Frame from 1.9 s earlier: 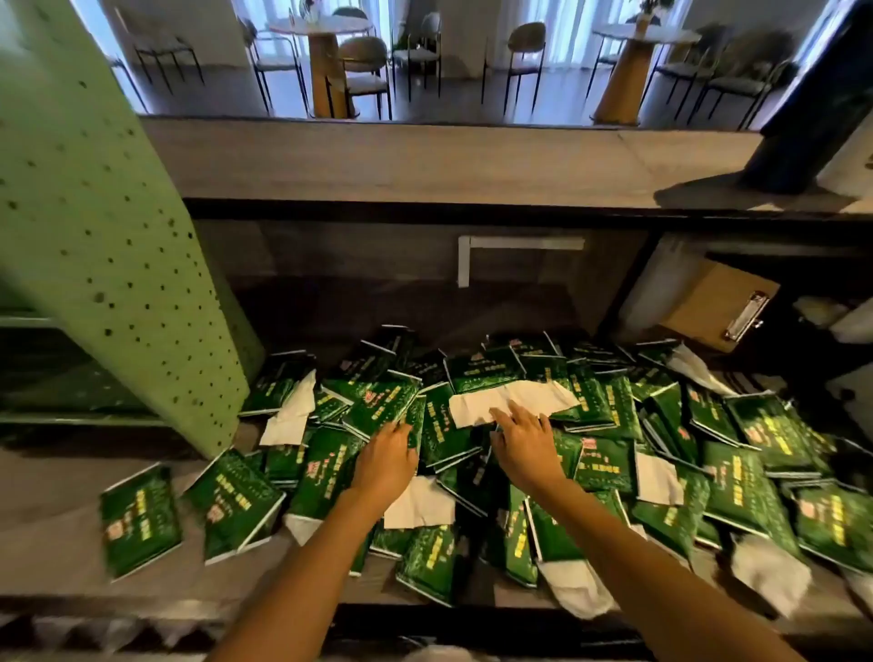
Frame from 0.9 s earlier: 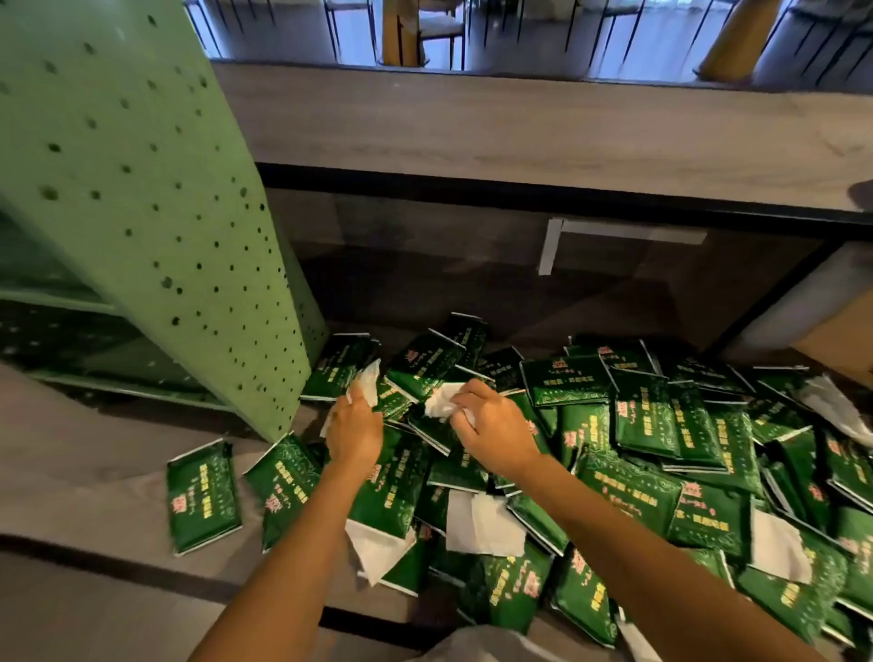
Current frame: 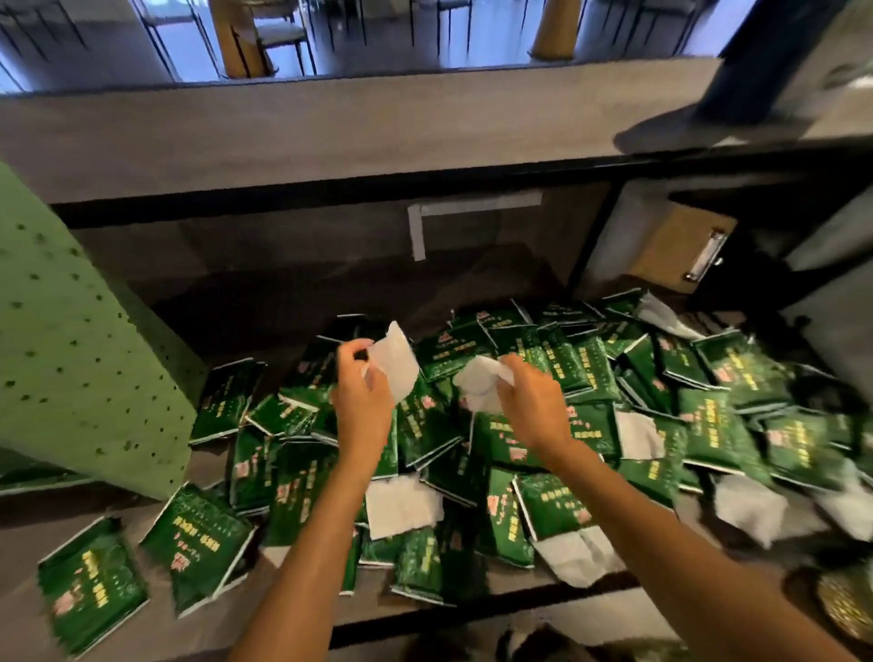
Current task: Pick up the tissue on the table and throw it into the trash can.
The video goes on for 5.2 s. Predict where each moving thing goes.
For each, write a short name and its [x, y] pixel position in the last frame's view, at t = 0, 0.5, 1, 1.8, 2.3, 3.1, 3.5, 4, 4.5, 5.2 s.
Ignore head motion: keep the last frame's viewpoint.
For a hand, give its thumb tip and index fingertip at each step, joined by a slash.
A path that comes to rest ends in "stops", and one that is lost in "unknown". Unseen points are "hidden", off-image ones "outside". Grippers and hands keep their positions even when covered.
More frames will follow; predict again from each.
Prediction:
long white tissue: [480, 381] [763, 477] outside outside outside hidden hidden hidden hidden hidden
white tissue: [393, 360] [718, 452] outside outside outside hidden hidden hidden hidden hidden
large white tissue: [580, 556] [580, 556] [580, 556] [580, 556] [580, 556] [580, 556] [571, 542] [604, 584] [779, 644] outside
white tissue: [749, 506] [749, 506] [749, 506] [749, 506] [749, 506] [749, 506] [743, 500] [713, 508] [821, 605] outside
left hand: [368, 367]/[371, 343] [679, 436]/[707, 421] outside/[824, 657] outside outside [733, 600]/[736, 574] [637, 546]/[640, 513] [691, 557]/[682, 548] [753, 613]/[788, 617] outside
right hand: [502, 371]/[503, 357] [798, 500]/[780, 466] outside outside outside [804, 612]/[803, 578] [750, 535]/[744, 513] [750, 545]/[742, 534] [854, 658]/[821, 628] outside

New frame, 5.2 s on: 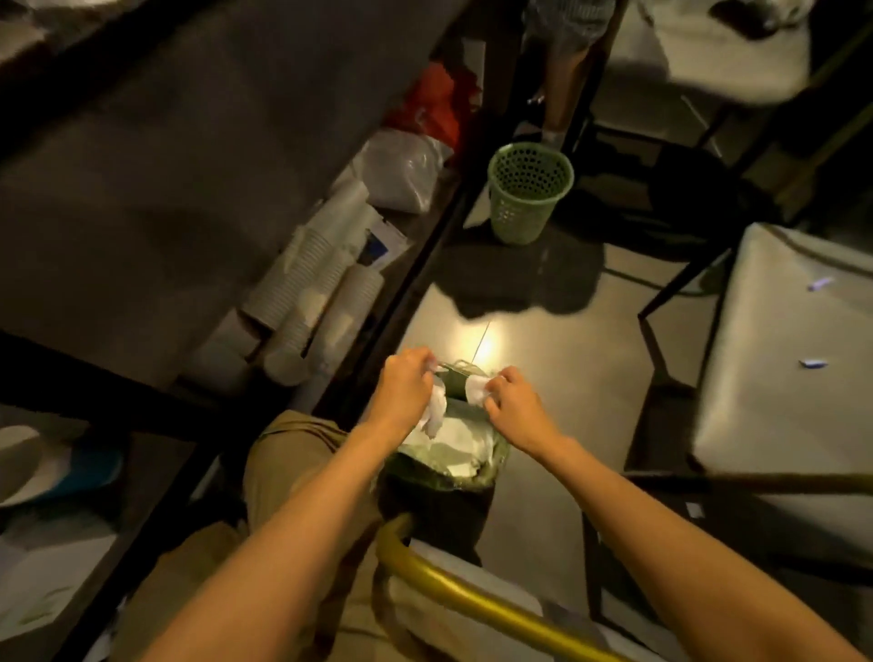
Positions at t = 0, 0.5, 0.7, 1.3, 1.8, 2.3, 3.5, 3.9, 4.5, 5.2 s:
large white tissue: [434, 405] [445, 435] [443, 425] hidden hidden hidden hidden hidden hidden hidden
white tissue: [477, 390] [474, 426] [466, 435] hidden hidden hidden hidden hidden hidden hidden
crumpled white tissue: outside outside outside outside outside outside [422, 297] [472, 395] [463, 429] hidden
small white tissue: outside outside outside outside outside outside [365, 299] [410, 380] [427, 425] hidden
left hand: [421, 368]/[429, 369] [432, 427]/[437, 403] [420, 434]/[427, 393] [213, 197]/[213, 158] outside outside [334, 285]/[349, 284] [388, 388]/[405, 381] [393, 420]/[409, 399] outside
right hand: [488, 392]/[490, 387] [471, 451]/[474, 426] [474, 450]/[474, 428] [331, 236]/[327, 208] outside outside [452, 286]/[434, 290] [492, 396]/[482, 398] [486, 433]/[482, 428] outside

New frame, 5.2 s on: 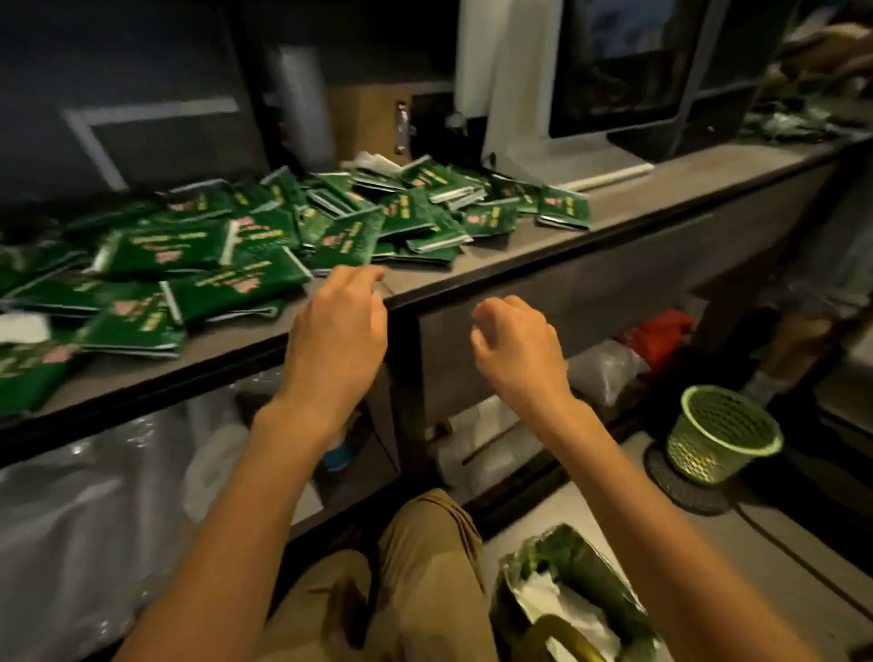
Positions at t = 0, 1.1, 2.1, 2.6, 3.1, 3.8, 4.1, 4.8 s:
folded white tissue: [22, 328] outside [141, 237] [559, 421] [596, 562] [596, 605] hidden hidden
white tissue: hidden outside [54, 255] [530, 418] [574, 544] [558, 570] hidden hidden
left hand: [373, 284]/[379, 262] outside [48, 240]/[28, 238] [509, 418]/[518, 417] [558, 535]/[574, 547] [558, 482]/[557, 473] [533, 321]/[531, 304] [329, 170]/[332, 166]
right hand: [479, 320]/[477, 313] outside [221, 228]/[229, 240] [584, 432]/[583, 435] [616, 584]/[609, 591] [600, 522]/[599, 522] [579, 362]/[577, 358] [409, 167]/[408, 160]

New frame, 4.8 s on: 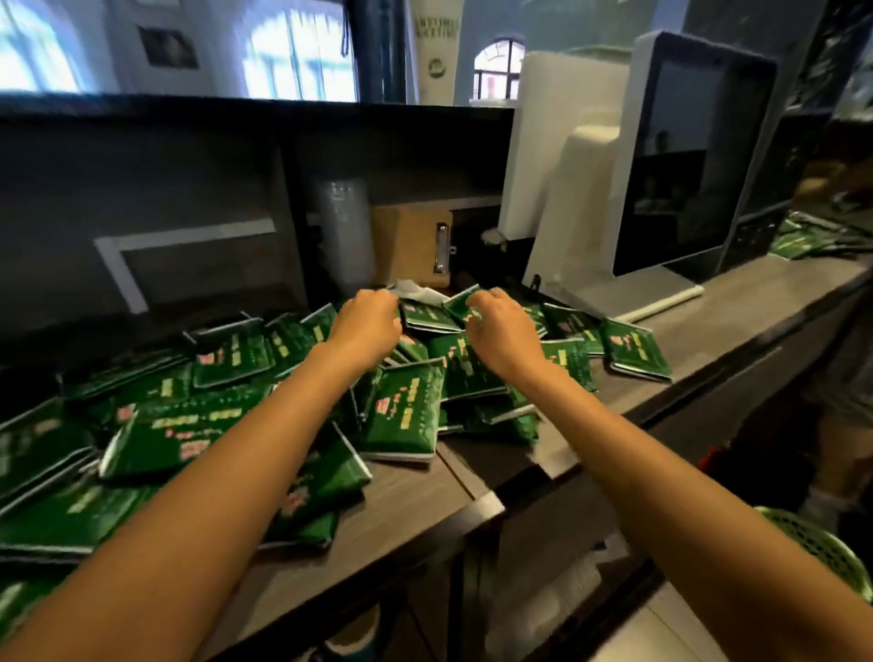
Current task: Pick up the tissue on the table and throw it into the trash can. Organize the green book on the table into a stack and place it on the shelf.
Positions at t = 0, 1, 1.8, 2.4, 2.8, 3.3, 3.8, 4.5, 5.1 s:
white tissue: [417, 291] [322, 279] outside [308, 449] [671, 620] outside outside outside hidden
left hand: [389, 318]/[388, 310] [300, 289]/[303, 282] outside [331, 443]/[318, 436] [608, 560]/[624, 563] outside outside [620, 649]/[601, 621] [33, 607]/[52, 564]
right hand: [476, 316]/[472, 305] [355, 269]/[343, 267] [59, 450]/[7, 475] [336, 443]/[326, 420] [634, 572]/[620, 547] outside outside outside/[660, 624] [174, 538]/[161, 513]

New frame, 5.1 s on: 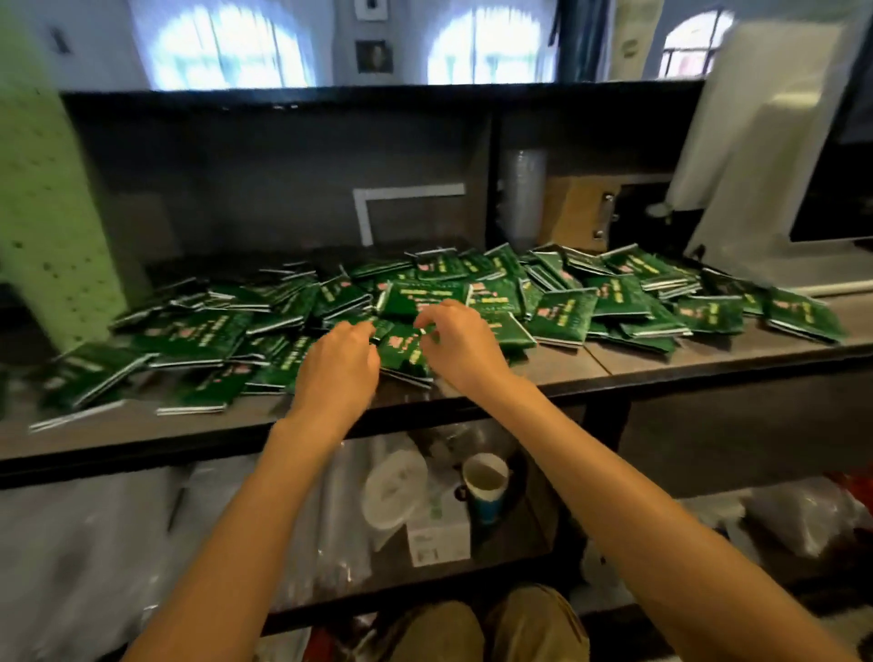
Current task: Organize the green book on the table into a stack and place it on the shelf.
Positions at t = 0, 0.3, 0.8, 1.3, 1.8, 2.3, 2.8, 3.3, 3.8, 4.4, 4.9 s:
green booklet: [341, 296] [341, 296] [341, 296] [335, 290] [353, 268] [353, 269] [338, 276] [368, 269] [369, 273] [367, 277] [358, 298]
green booklet: [284, 311] [284, 311] [284, 311] [284, 311] [284, 311] [287, 311] [300, 269] [364, 252] [365, 255] [360, 260] [328, 270]
green booklet: hidden hidden hidden hidden hidden hidden hidden [327, 299] [303, 276] [294, 251] [312, 297]
left hand: [367, 342]/[367, 333] [264, 308]/[268, 295] [284, 296]/[265, 297] [275, 252]/[276, 235] [285, 256]/[283, 259] [302, 292]/[277, 270] [279, 249]/[261, 235] [318, 271]/[304, 301] [308, 284]/[276, 267] [281, 254]/[275, 233] [303, 272]/[266, 238]
right hand: [427, 332]/[417, 323] [339, 299]/[331, 289] [336, 282]/[335, 273] [335, 260]/[333, 279] [351, 265]/[355, 258] [363, 266]/[369, 228] [313, 245]/[311, 258] [377, 244]/[379, 251] [374, 247]/[375, 254] [368, 253]/[369, 261] [307, 269]/[314, 274]

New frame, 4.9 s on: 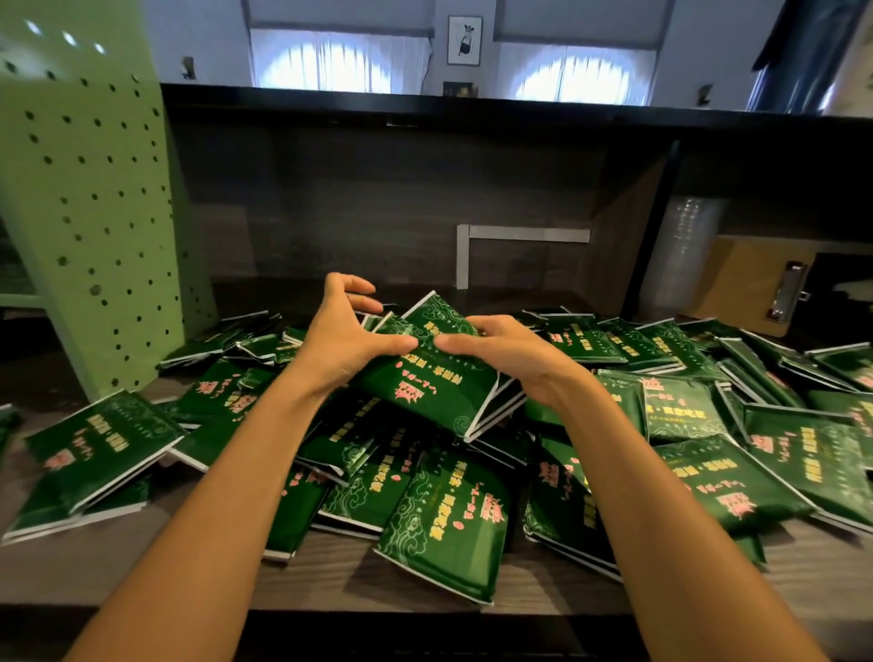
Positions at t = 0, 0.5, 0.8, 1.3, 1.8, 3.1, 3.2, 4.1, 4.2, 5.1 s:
green booklet: [487, 382] [478, 345] [467, 357] [450, 373] [482, 357] [464, 360] [464, 355] [399, 386] [414, 382] [425, 369]
green booklet: [457, 341] [467, 297] [450, 306] [446, 353] [485, 345] [464, 349] [464, 346] [391, 380] [407, 376] [422, 359]
green booklet: [427, 375] [434, 339] [423, 349] [426, 356] [479, 335] [463, 339] [465, 337] [397, 366] [412, 362] [423, 350]
green booklet: hidden hidden hidden hidden [414, 353] [461, 326] [465, 323] [399, 351] [411, 348] [428, 340]
green booklet: [225, 426] [225, 426] [225, 426] [225, 426] [225, 426] [225, 426] [225, 426] [228, 413] [236, 393] [399, 334]
left hand: [418, 337]/[375, 284] [406, 312]/[360, 311] [403, 320]/[384, 302] [412, 314]/[384, 283] [422, 359]/[375, 339] [448, 336]/[429, 310] [421, 309]/[409, 306] [289, 369]/[237, 340] [290, 340]/[270, 338] [385, 301]/[383, 286]
right hand: [427, 336]/[429, 339] [453, 310]/[459, 300] [453, 302]/[445, 309] [425, 335]/[420, 333] [480, 326]/[485, 328] [458, 316]/[455, 318] [464, 314]/[464, 316] [388, 330]/[430, 326] [406, 329]/[442, 325] [432, 295]/[447, 306]

